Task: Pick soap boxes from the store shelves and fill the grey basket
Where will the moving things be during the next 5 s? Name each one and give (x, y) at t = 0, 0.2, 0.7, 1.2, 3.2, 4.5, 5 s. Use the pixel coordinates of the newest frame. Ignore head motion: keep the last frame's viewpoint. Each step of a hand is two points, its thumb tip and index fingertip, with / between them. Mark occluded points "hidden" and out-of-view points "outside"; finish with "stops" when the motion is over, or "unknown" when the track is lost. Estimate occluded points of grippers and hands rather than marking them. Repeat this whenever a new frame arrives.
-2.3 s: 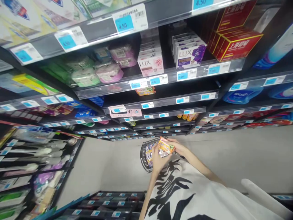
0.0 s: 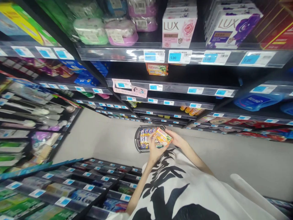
orange soap box: (163, 137) (162, 138) (162, 140) (167, 128) hidden hidden hidden
left hand: (167, 145)/(158, 135) (168, 145)/(157, 133) (168, 146)/(156, 135) (160, 144)/(154, 137) (154, 156)/(154, 154) (155, 162)/(149, 160) (154, 164)/(149, 161)
right hand: (164, 130)/(161, 132) (161, 138)/(160, 136) (160, 141)/(161, 138) (165, 132)/(167, 120) (164, 125)/(163, 124) unknown

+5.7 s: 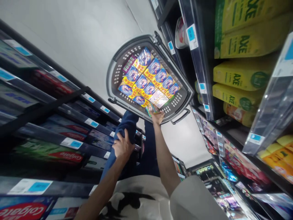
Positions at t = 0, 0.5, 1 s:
green and white soap pack: (153, 109) (151, 109) (178, 115)
right hand: (150, 111)/(159, 111) (149, 108)/(155, 108) (185, 114)/(173, 109)

